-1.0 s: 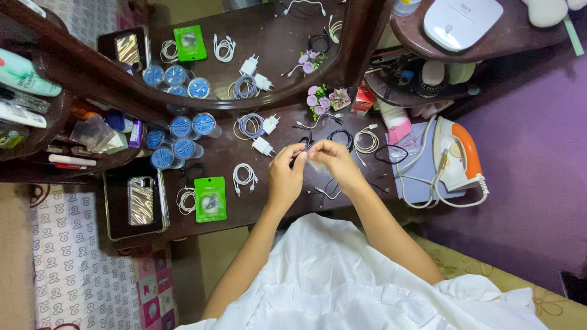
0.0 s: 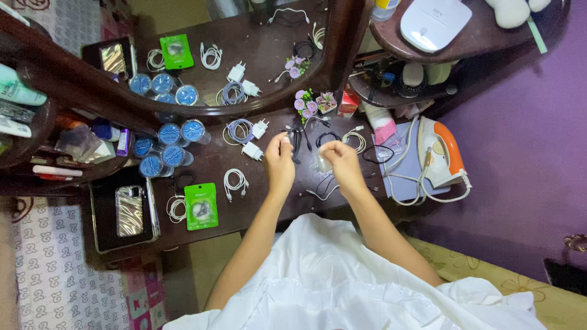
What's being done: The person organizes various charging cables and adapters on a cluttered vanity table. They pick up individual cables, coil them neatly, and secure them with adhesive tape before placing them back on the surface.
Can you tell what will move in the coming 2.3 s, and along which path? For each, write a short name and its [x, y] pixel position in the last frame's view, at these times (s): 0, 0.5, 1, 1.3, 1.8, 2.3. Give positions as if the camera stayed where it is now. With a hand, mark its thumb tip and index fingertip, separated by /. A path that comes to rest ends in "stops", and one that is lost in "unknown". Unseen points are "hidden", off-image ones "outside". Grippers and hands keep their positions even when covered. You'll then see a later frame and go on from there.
coiled black charging cable: [295, 142] [299, 140] [318, 121] [321, 110] [364, 103] [411, 69]
clear plastic tape strip: [324, 162] [378, 125] [420, 63] [423, 64] [392, 111] [435, 83]
left hand: [285, 139]/[290, 135] [297, 140]/[291, 145] [317, 121]/[318, 133] [334, 117]/[325, 121] [391, 118]/[374, 113] [440, 88]/[419, 82]
right hand: [324, 152]/[321, 152] [384, 113]/[384, 112] [434, 51]/[432, 50] [436, 53]/[433, 50] [400, 96]/[399, 94] [446, 46]/[447, 47]

